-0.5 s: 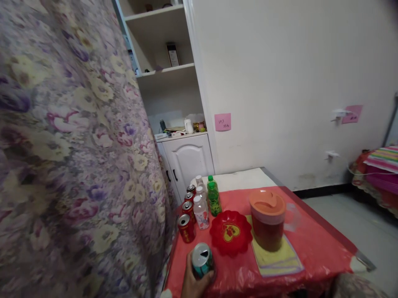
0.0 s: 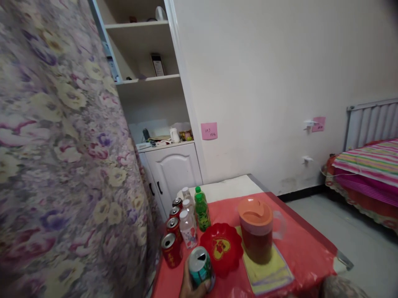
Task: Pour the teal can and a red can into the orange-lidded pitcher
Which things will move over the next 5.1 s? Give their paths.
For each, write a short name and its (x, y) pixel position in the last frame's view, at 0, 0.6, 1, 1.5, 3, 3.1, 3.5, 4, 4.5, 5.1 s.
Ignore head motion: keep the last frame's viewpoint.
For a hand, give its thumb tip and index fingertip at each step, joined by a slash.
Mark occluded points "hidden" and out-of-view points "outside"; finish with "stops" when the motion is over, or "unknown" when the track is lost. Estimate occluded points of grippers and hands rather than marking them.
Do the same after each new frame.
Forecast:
teal drink can: (200, 267) (214, 235) (218, 238) stops
orange-lidded pitcher: (256, 228) (256, 228) (259, 231) (258, 227) hidden (256, 233) (253, 237) (250, 235) stops
left hand: (205, 279)/(196, 255) (217, 245)/(209, 227) (222, 248)/(215, 230) (221, 246)/(214, 227) (224, 249)/(216, 227) (224, 250)/(216, 227) stops

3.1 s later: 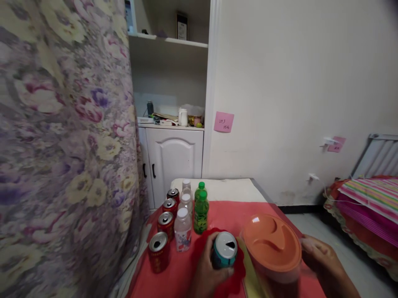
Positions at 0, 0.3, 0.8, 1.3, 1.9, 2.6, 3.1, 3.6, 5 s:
right hand: (302, 242)/(307, 260) (296, 243)/(310, 261) (291, 240)/(309, 257) (289, 236)/(306, 253) (289, 236)/(305, 252) (286, 234)/(301, 250) (286, 232)/(303, 248) (288, 234)/(303, 249) (289, 234)/(307, 248)

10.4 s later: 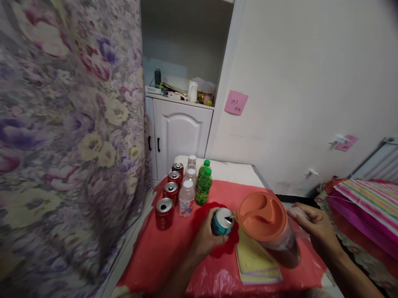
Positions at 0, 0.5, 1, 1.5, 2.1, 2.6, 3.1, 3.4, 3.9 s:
orange-lidded pitcher: (268, 228) (268, 228) (265, 230) (260, 231) (270, 224) (264, 218) stops
left hand: (227, 239)/(223, 212) (227, 239)/(222, 211) (227, 239)/(223, 212) (226, 238)/(222, 210) (227, 232)/(220, 208) (223, 230)/(215, 208) (223, 231)/(215, 208) (226, 236)/(218, 211) (228, 238)/(218, 213)
right hand: (287, 211)/(299, 225) (287, 211)/(298, 224) (285, 214)/(298, 228) (282, 217)/(295, 232) (299, 218)/(304, 234) (292, 217)/(294, 230) (290, 219)/(291, 232) (289, 221)/(287, 224) (302, 252)/(301, 242)

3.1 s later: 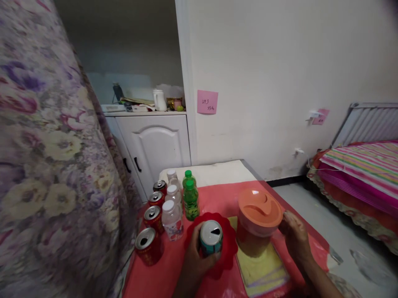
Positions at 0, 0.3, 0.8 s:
left hand: (217, 252)/(206, 225) (221, 255)/(210, 226) (222, 259)/(210, 229)
right hand: (283, 215)/(287, 229) (282, 218)/(281, 220) (302, 250)/(300, 236)

